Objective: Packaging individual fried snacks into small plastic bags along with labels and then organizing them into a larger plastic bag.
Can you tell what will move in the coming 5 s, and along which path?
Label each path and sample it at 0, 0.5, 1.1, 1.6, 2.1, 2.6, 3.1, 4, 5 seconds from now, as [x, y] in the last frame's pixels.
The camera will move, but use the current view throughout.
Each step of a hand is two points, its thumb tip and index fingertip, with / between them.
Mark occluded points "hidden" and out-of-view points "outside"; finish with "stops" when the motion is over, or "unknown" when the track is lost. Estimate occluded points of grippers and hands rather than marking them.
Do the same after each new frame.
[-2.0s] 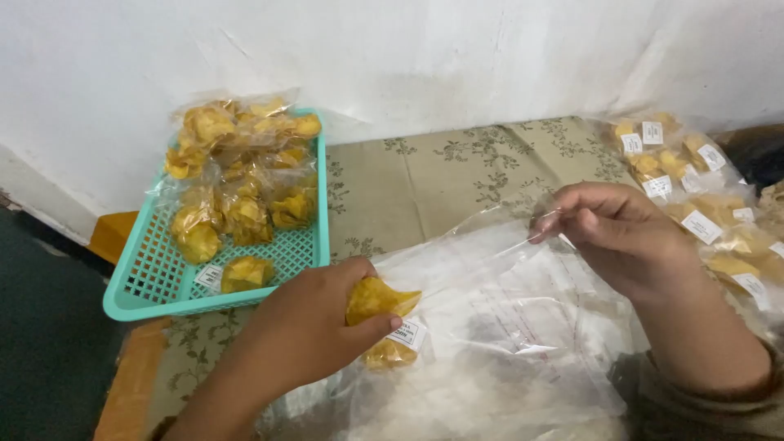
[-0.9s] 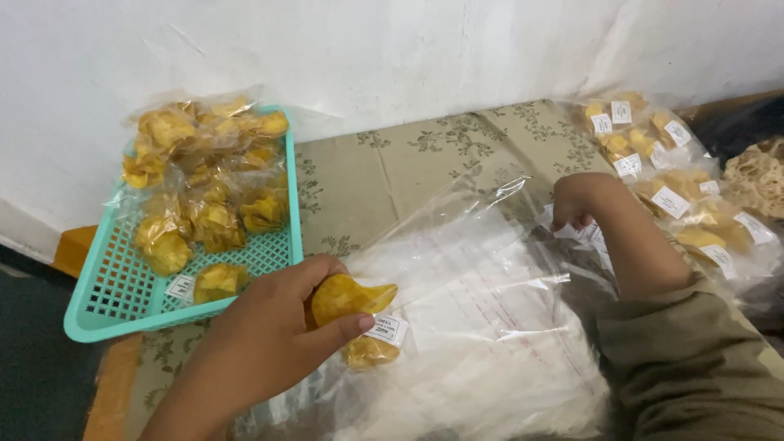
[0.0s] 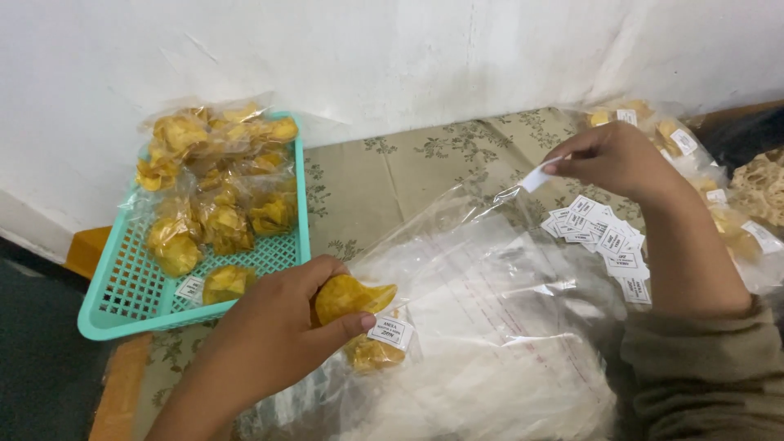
small clear bag of yellow chips: [355, 299] [358, 299] [378, 312] [385, 291] [393, 290] [396, 298] [389, 296] [412, 317] [617, 255]
white printed paper label: [539, 175] [501, 231] [451, 289] [440, 264] [448, 266] [439, 284] [411, 288] [417, 313] [624, 233]
left hand: [368, 317]/[336, 316] [370, 319]/[334, 316] [399, 329]/[368, 320] [390, 297]/[364, 315] [399, 293]/[370, 314] [412, 300]/[395, 307] [413, 301]/[392, 306] [414, 290]/[436, 288] [407, 290]/[415, 283]
right hand: [549, 168]/[542, 169] [610, 222]/[520, 205] [514, 312]/[457, 280] [464, 285]/[454, 249] [458, 285]/[457, 258] [446, 282]/[448, 280] [467, 277]/[436, 246] [513, 325]/[548, 298] [635, 226]/[640, 229]

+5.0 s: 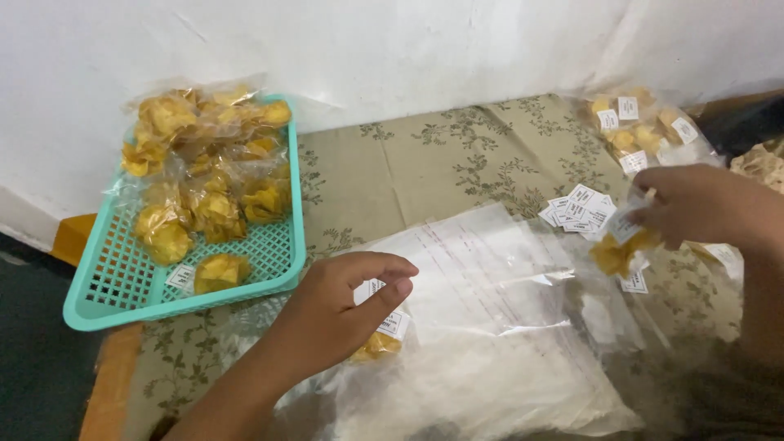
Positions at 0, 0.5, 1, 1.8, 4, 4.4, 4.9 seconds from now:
small clear bag of yellow chips: [620, 245] [533, 277] [448, 330] [386, 376] [392, 385] stops
white printed paper label: [627, 223] [553, 266] [469, 314] [395, 381] [415, 378] stops
small clear bag of yellow chips: [222, 273] [222, 273] [222, 273] [222, 273] [193, 191] [376, 281] [577, 370]
large clear plastic bag: [472, 316] [470, 316] [471, 317] [471, 339] [481, 323] stops
left hand: [407, 281]/[415, 273] [377, 324]/[377, 299] [404, 365]/[389, 293] [426, 393]/[404, 303] [199, 222]/[169, 172] [351, 333]/[351, 263] [464, 419]/[510, 327]
right hand: [637, 216]/[641, 220] [574, 272]/[559, 272] [484, 312]/[472, 322] [422, 387]/[443, 360] [694, 169]/[656, 159] [512, 314]/[504, 211] [549, 257]/[555, 264]

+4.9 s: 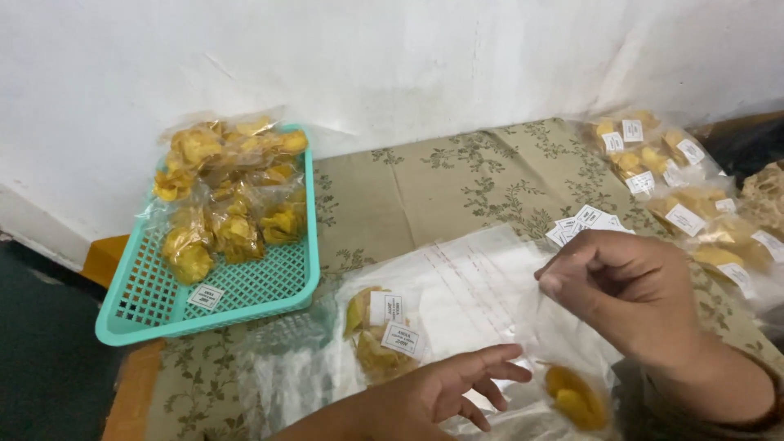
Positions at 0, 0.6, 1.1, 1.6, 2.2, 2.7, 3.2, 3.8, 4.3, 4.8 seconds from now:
small clear bag of yellow chips: [572, 390] [468, 384] [415, 327] [410, 314] [365, 287] [368, 280] [379, 284] [397, 288] [395, 292] [409, 302]
white printed paper label: hidden hidden hidden hidden hidden [564, 180] [501, 227] [462, 263] [418, 280] [445, 272]
left hand: [465, 436]/[514, 348] [487, 406]/[502, 375] [441, 351]/[437, 312] [419, 333]/[414, 282] [385, 302]/[362, 249] [379, 304]/[364, 245] [388, 308]/[374, 250] [404, 319]/[386, 255] [410, 323]/[391, 257] [421, 331]/[403, 265]
right hand: [546, 280]/[552, 286] [565, 283]/[554, 279] [584, 248]/[582, 226] [572, 275]/[555, 264] [587, 224]/[608, 213] [579, 181]/[580, 168] [530, 226]/[518, 218] [492, 261]/[465, 239] [466, 298]/[451, 279] [461, 285]/[472, 273]

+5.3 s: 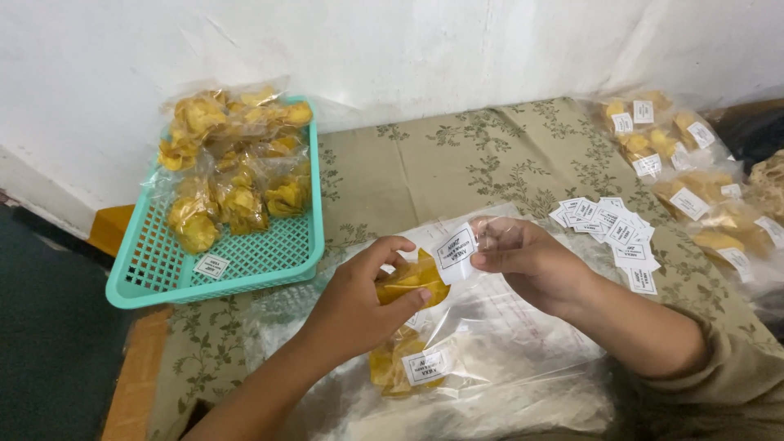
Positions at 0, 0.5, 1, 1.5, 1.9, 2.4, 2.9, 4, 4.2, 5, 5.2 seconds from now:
small clear bag of yellow chips: [415, 278] [409, 272] [405, 270] [403, 273] [403, 273] [406, 275] [402, 276] [409, 287] [411, 289] [437, 280] [447, 286]
white printed paper label: [456, 251] [452, 254] [451, 252] [449, 260] [448, 262] [451, 263] [446, 264] [443, 270] [441, 275] [447, 259] [454, 269]
left hand: [426, 296]/[413, 252] [416, 286]/[403, 245] [413, 280]/[405, 248] [416, 283]/[407, 248] [418, 287]/[409, 250] [420, 289]/[410, 250] [417, 289]/[408, 252] [428, 305]/[420, 255] [426, 306]/[424, 261] [431, 299]/[429, 253] [441, 306]/[437, 255]
right hand: [464, 264]/[462, 247] [466, 256]/[464, 244] [463, 250]/[466, 235] [465, 253]/[460, 243] [467, 251]/[458, 240] [470, 250]/[465, 241] [466, 256]/[456, 244] [462, 257]/[459, 252] [460, 256]/[452, 254] [489, 232]/[490, 228] [492, 233]/[500, 239]

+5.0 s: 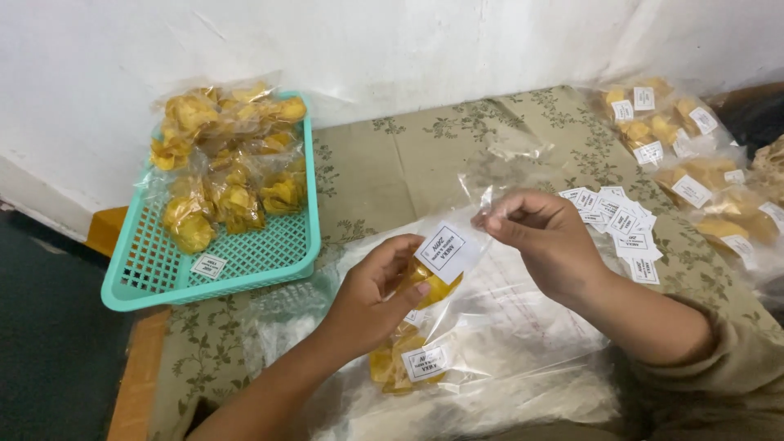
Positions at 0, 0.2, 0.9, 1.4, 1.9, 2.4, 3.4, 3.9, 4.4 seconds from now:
small clear bag of yellow chips: [435, 272] [445, 278] [425, 322] [470, 322] [624, 251] [542, 258] [595, 223] [577, 233] [599, 269]
white printed paper label: [445, 251] [452, 261] [426, 299] [473, 299] [635, 226] [569, 238] [622, 214] [607, 225] [624, 253]
left hand: [429, 291]/[426, 246] [439, 299]/[434, 247] [409, 270]/[429, 266] [419, 286]/[443, 267] [419, 281]/[415, 253] [423, 288]/[413, 254] [441, 305]/[433, 276] [449, 319]/[440, 280] [440, 298]/[443, 290]
right hand: [487, 222]/[488, 218] [490, 223]/[498, 229] [514, 237]/[547, 215] [478, 279]/[464, 271] [629, 203]/[640, 229] [571, 240]/[560, 247] [633, 211]/[627, 213] [618, 218]/[612, 225] [633, 250]/[626, 244]

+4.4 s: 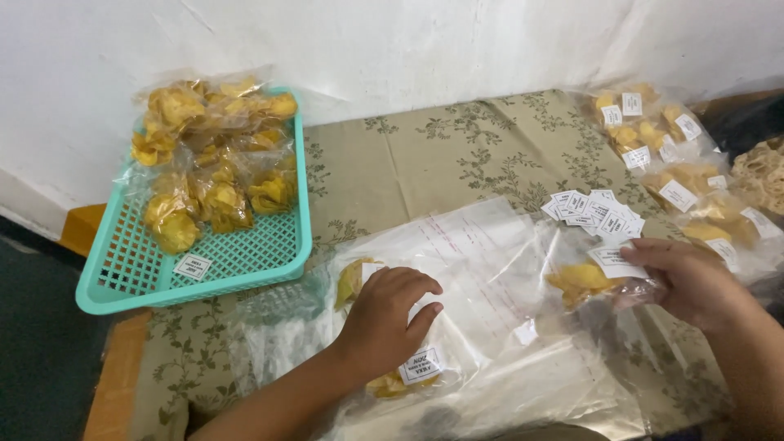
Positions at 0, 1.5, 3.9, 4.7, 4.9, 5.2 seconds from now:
small clear bag of yellow chips: [593, 277] [441, 277] stops
white printed paper label: [617, 261] [468, 267] [474, 272] stops
small clear bag of yellow chips: [170, 220] [170, 220] [133, 233] [385, 301] [382, 292] [403, 287]
left hand: [437, 307]/[439, 297] [467, 366]/[459, 291] [120, 200]/[109, 221] [406, 320]/[433, 269] [402, 312]/[406, 236] [408, 296]/[400, 290]
right hand: [625, 258]/[618, 251] [478, 277]/[500, 272] [644, 260]/[588, 218] [505, 240]/[477, 222] [543, 202]/[535, 185] [554, 182]/[560, 179]

